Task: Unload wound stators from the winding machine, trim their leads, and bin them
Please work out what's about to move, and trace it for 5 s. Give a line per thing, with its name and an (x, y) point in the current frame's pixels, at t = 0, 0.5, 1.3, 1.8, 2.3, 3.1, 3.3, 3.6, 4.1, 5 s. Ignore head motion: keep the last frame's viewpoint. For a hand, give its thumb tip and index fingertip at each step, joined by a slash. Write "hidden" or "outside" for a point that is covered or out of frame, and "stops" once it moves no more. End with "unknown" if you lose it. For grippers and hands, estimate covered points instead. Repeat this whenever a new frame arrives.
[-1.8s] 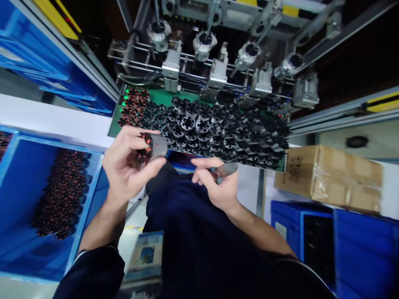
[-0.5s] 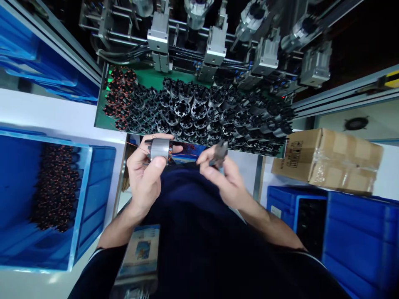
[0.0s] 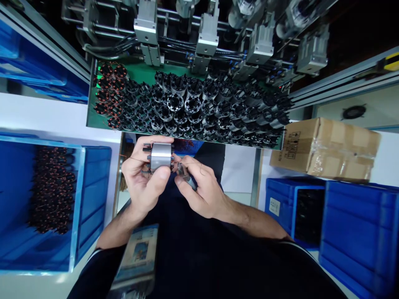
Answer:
side cutters with blue-grey handles: (184, 174) (188, 177) (188, 168) (185, 169) (198, 165) (218, 146) (214, 144) (203, 141) (216, 147) (191, 172)
copper-wound stator: (115, 122) (115, 122) (115, 122) (115, 122) (85, 115) (168, 151) (172, 150) (167, 149) (165, 149) hidden
right hand: (174, 180)/(175, 181) (178, 180)/(176, 185) (183, 172)/(181, 171) (181, 173)/(176, 167) (191, 167)/(186, 159) (180, 158)/(181, 159) (175, 160)/(181, 154) (174, 159)/(183, 156) (192, 173)/(196, 172) (181, 176)/(174, 171)

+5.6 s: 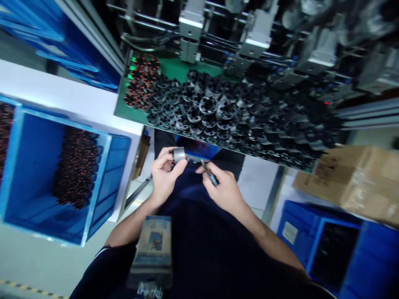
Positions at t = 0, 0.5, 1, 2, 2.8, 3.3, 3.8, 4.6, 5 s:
side cutters with blue-grey handles: (209, 174) (203, 177) (218, 174) (231, 164) (266, 167) (258, 164) (274, 186) (216, 188) (215, 188)
copper-wound stator: (178, 155) (84, 145) hidden hidden hidden hidden hidden hidden hidden
copper-wound stator: (130, 99) (130, 99) (130, 99) (185, 149) (206, 162) (199, 161) (193, 161) (195, 163) (197, 165)
left hand: (185, 160)/(180, 163) (97, 144)/(92, 145) (83, 132)/(79, 131) (192, 169)/(178, 149) (205, 179)/(206, 170) (202, 176)/(205, 170) (194, 177)/(194, 168) (205, 180)/(200, 168) (207, 183)/(198, 169)
right hand: (203, 176)/(197, 174) (198, 180)/(194, 178) (211, 176)/(209, 173) (214, 170)/(204, 164) (230, 193)/(219, 182) (232, 184)/(226, 182) (231, 199)/(229, 194) (206, 190)/(201, 185) (206, 186)/(205, 194)

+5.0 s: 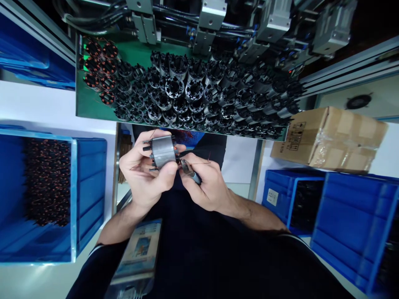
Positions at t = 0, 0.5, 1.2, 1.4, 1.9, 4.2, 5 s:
side cutters with blue-grey handles: (190, 172) (204, 158) (187, 165) (185, 168) (180, 176) (201, 132) (222, 147)
copper-wound stator: (163, 152) (49, 161) (70, 152) (65, 151) hidden hidden hidden
copper-wound stator: (107, 97) (107, 97) (107, 97) (107, 97) (97, 104) (161, 137) (157, 134)
left hand: (174, 168)/(168, 157) (57, 168)/(49, 163) (80, 152)/(74, 149) (71, 156)/(61, 151) (118, 111)/(111, 104) (171, 150)/(156, 143) (151, 147)/(163, 146)
right hand: (181, 173)/(180, 180) (197, 161)/(191, 161) (180, 168)/(179, 168) (179, 171)/(178, 171) (177, 178)/(176, 180) (177, 149)/(180, 154) (191, 166)/(192, 168)

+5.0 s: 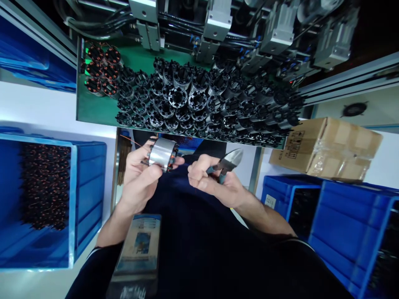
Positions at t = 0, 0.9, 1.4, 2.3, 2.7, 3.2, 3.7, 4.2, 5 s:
side cutters with blue-grey handles: (226, 164) (195, 178) (190, 175) (189, 171) (183, 177) (201, 176) (201, 163) (230, 171) (230, 161)
copper-wound stator: (163, 154) (162, 155) (116, 159) (72, 163) hidden hidden hidden hidden hidden
copper-wound stator: (92, 85) (92, 85) (92, 85) (92, 85) (92, 85) (83, 95) (104, 124) (161, 179) (164, 165)
left hand: (157, 167)/(167, 162) (180, 167)/(173, 159) unknown
right hand: (195, 184)/(195, 183) (182, 182)/(178, 181) (182, 180)/(178, 181) (181, 173)/(182, 172) (175, 179)/(176, 178) (191, 180)/(190, 180) (185, 166)/(178, 165) (183, 182)/(176, 173) (204, 193)/(204, 185)

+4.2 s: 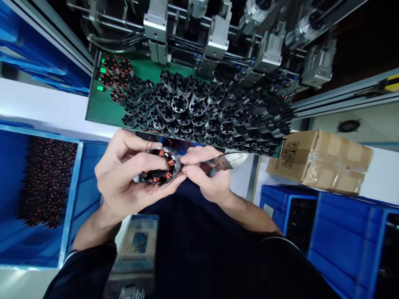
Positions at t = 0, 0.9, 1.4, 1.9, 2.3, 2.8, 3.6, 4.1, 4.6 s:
side cutters with blue-grey handles: (221, 163) (224, 158) (186, 187) (182, 180) (183, 170) (190, 172) (184, 177) (188, 179) (192, 159)
copper-wound stator: (162, 165) (166, 154) (148, 148) (155, 160) (151, 155) (44, 188) (51, 174) hidden hidden
copper-wound stator: (118, 96) (118, 96) (118, 96) (118, 96) (118, 96) (118, 96) (118, 96) (107, 100) (128, 134)
left hand: (185, 174)/(168, 166) (169, 175)/(168, 163) (156, 159)/(160, 151) (169, 175)/(165, 168) (157, 157)/(155, 161) (60, 179)/(55, 178) (62, 170)/(62, 165) (120, 110)/(119, 104) (144, 144)/(128, 141)
right hand: (181, 170)/(175, 164) (199, 185)/(200, 181) (174, 193)/(169, 191) (172, 185)/(164, 184) (179, 174)/(172, 174) (186, 176)/(184, 175) (182, 181)/(179, 180) (191, 186)/(177, 173) (178, 164)/(169, 160)

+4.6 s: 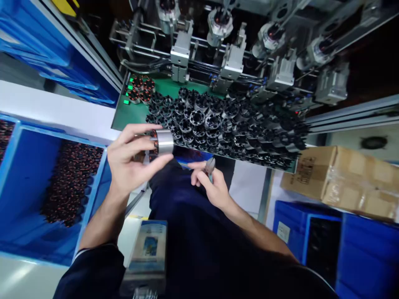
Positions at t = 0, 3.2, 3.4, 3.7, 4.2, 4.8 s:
side cutters with blue-grey handles: (209, 169) (206, 193) (205, 192) (193, 175) (199, 175) (191, 178)
copper-wound stator: (160, 144) hidden hidden (174, 166) (63, 193) (80, 186)
right hand: (196, 172)/(186, 168) (198, 197)/(196, 199) (197, 193)/(197, 198) (191, 183)/(184, 181) (194, 181)/(192, 179) (186, 185)/(186, 183)

